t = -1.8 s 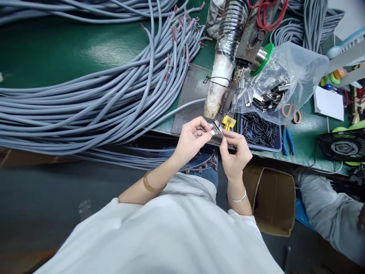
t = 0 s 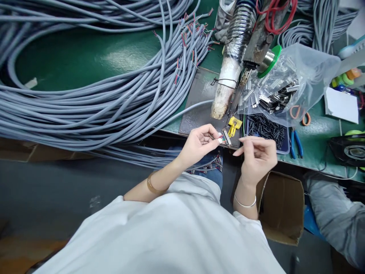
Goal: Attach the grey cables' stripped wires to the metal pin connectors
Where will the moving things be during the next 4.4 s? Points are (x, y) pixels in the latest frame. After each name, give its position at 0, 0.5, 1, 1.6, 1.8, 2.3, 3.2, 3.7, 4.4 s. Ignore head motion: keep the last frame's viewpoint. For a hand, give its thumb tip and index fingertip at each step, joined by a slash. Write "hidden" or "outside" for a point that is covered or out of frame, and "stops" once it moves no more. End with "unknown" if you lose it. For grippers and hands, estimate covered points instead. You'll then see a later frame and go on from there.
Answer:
grey cable with stripped wires: (211, 139) (210, 133) (211, 131) (212, 131) (210, 133) (213, 141) (208, 145) (205, 149) (210, 140)
metal pin connector: (226, 137) (224, 129) (226, 126) (227, 126) (225, 129) (226, 139) (226, 140) (219, 141) (223, 134)
thin solder wire: (244, 118) (241, 113) (239, 108) (240, 108) (239, 111) (239, 112) (251, 126) (244, 124) (241, 115)
left hand: (225, 142)/(217, 141) (223, 135)/(216, 134) (223, 131)/(219, 132) (224, 132)/(218, 132) (222, 133)/(216, 133) (225, 141)/(217, 140) (216, 150)/(217, 147) (205, 151)/(206, 150) (224, 139)/(216, 141)
right hand: (246, 141)/(246, 144) (231, 142)/(232, 141) (228, 137)/(228, 137) (228, 138)/(229, 140) (226, 140)/(227, 143) (229, 150)/(233, 151) (264, 143)/(269, 139) (237, 149)/(242, 152) (227, 146)/(228, 148)

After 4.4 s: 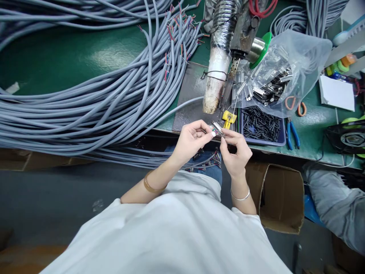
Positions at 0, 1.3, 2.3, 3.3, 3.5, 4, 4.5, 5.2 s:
grey cable with stripped wires: (204, 135) (204, 129) (203, 139) (203, 131) (203, 129) (202, 132) (203, 143) (203, 177)
metal pin connector: (217, 129) (217, 124) (217, 130) (217, 122) (218, 121) (217, 124) (221, 137) (219, 175)
thin solder wire: (234, 108) (232, 107) (233, 109) (233, 106) (233, 104) (232, 106) (237, 112) (268, 127)
left hand: (218, 134)/(211, 136) (217, 127)/(211, 130) (216, 137)/(213, 135) (214, 130)/(214, 131) (213, 127)/(214, 128) (212, 130)/(213, 130) (217, 144)/(216, 139) (212, 182)/(219, 190)
right hand: (222, 140)/(222, 143) (220, 137)/(220, 139) (219, 141)/(218, 143) (222, 135)/(221, 136) (221, 132)/(222, 135) (219, 135)/(219, 136) (224, 141)/(226, 143) (286, 145)/(282, 148)

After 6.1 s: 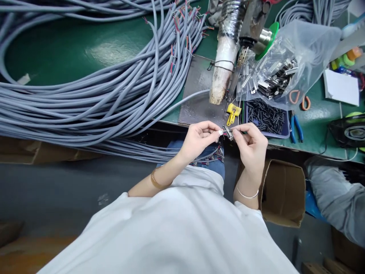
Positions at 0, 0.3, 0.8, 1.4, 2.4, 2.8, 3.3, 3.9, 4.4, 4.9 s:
grey cable with stripped wires: (210, 135) (212, 136) (211, 137) (207, 134) (208, 135) (204, 127) (206, 121) (209, 116) stops
metal pin connector: (228, 133) (229, 134) (227, 133) (226, 132) (223, 127) (219, 118) (222, 111) (225, 109) stops
thin solder wire: (240, 107) (240, 104) (238, 106) (242, 107) (239, 107) (237, 104) (238, 97) stops
left hand: (225, 133)/(222, 133) (226, 135)/(222, 135) (225, 136)/(221, 135) (223, 132)/(222, 132) (223, 138)/(222, 140) (221, 127)/(215, 129) (218, 120)/(218, 122) (217, 116)/(219, 119) stops
right hand: (233, 130)/(231, 133) (232, 131)/(230, 133) (227, 134)/(226, 137) (231, 134)/(232, 126) (230, 131)/(227, 127) (249, 129)/(251, 125) (228, 125)/(229, 127) (228, 122)/(229, 122) (227, 120)/(228, 124) (226, 119)/(226, 122)

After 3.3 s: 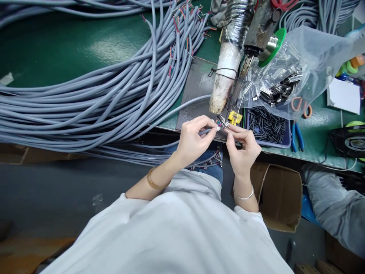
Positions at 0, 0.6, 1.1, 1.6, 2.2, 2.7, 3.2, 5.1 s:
grey cable with stripped wires: (206, 132) (208, 128) (208, 128) (207, 127) (209, 132) (207, 148) (183, 161) hidden
metal pin connector: (223, 122) (226, 120) (225, 120) (225, 119) (224, 123) (223, 142) (211, 162) hidden
grey cable with stripped wires: (197, 99) (197, 99) (197, 99) (197, 99) (197, 99) (197, 99) (197, 99) (192, 140)
thin solder wire: (240, 107) (240, 106) (239, 106) (238, 106) (239, 107) (242, 122) hidden hidden
left hand: (218, 129)/(218, 131) (218, 125)/(219, 128) (217, 127)/(218, 129) (216, 126)/(218, 128) (217, 130)/(219, 131) (219, 148)/(219, 149) (192, 110)/(191, 105) (201, 139)/(199, 139)
right hand: (228, 135)/(229, 137) (229, 131)/(230, 132) (228, 130)/(228, 134) (227, 128)/(227, 132) (228, 132)/(228, 136) (250, 137)/(250, 138) (238, 148)/(238, 143) (282, 110)/(290, 110)

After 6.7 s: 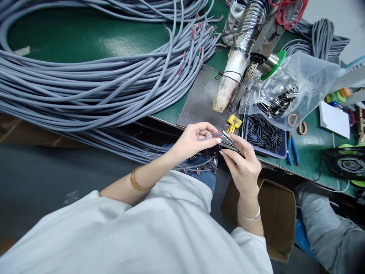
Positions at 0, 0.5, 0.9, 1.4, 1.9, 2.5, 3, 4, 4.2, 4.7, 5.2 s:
grey cable with stripped wires: (209, 137) (207, 140) (208, 145) (215, 147) (212, 146) (206, 140) (205, 135) (209, 128) stops
metal pin connector: (227, 138) (225, 137) (256, 136) (233, 136) (226, 137) (230, 134) (232, 135) (228, 125) stops
left hand: (222, 142)/(219, 137) (222, 143)/(218, 144) (218, 147)/(218, 143) (231, 150)/(226, 153) (228, 150)/(222, 149) (222, 143)/(213, 143) (220, 135)/(213, 136) (224, 124)/(215, 127) (224, 123)/(216, 126) (223, 127)/(216, 129) (222, 127)/(217, 129)
right hand: (224, 155)/(218, 151) (222, 154)/(216, 151) (256, 147)/(258, 149) (234, 146)/(232, 143) (227, 147)/(226, 146) (226, 146)/(225, 141) (239, 144)/(237, 144) (228, 132)/(229, 134) stops

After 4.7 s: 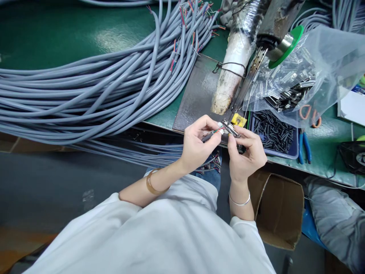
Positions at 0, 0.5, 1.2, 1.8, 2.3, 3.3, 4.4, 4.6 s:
grey cable with stripped wires: (209, 135) (209, 134) (209, 134) (209, 137) (209, 145) (206, 143) (207, 135) (207, 132)
metal pin connector: (230, 129) (230, 127) (229, 126) (229, 131) (226, 144) (222, 138) (226, 129) (228, 126)
thin solder wire: hidden hidden hidden hidden (245, 123) (249, 126) (248, 111) (246, 107)
left hand: (226, 131)/(218, 133) (223, 131)/(219, 133) (221, 131)/(218, 134) (222, 137)/(220, 133) (224, 150)/(225, 142) (226, 144)/(216, 142) (223, 133)/(214, 133) (223, 130)/(215, 131)
right hand: (230, 136)/(231, 141) (229, 134)/(230, 138) (228, 134)/(229, 137) (228, 138)/(229, 142) (228, 147)/(227, 145) (258, 154)/(258, 149) (229, 140)/(230, 143) (229, 138)/(231, 141)

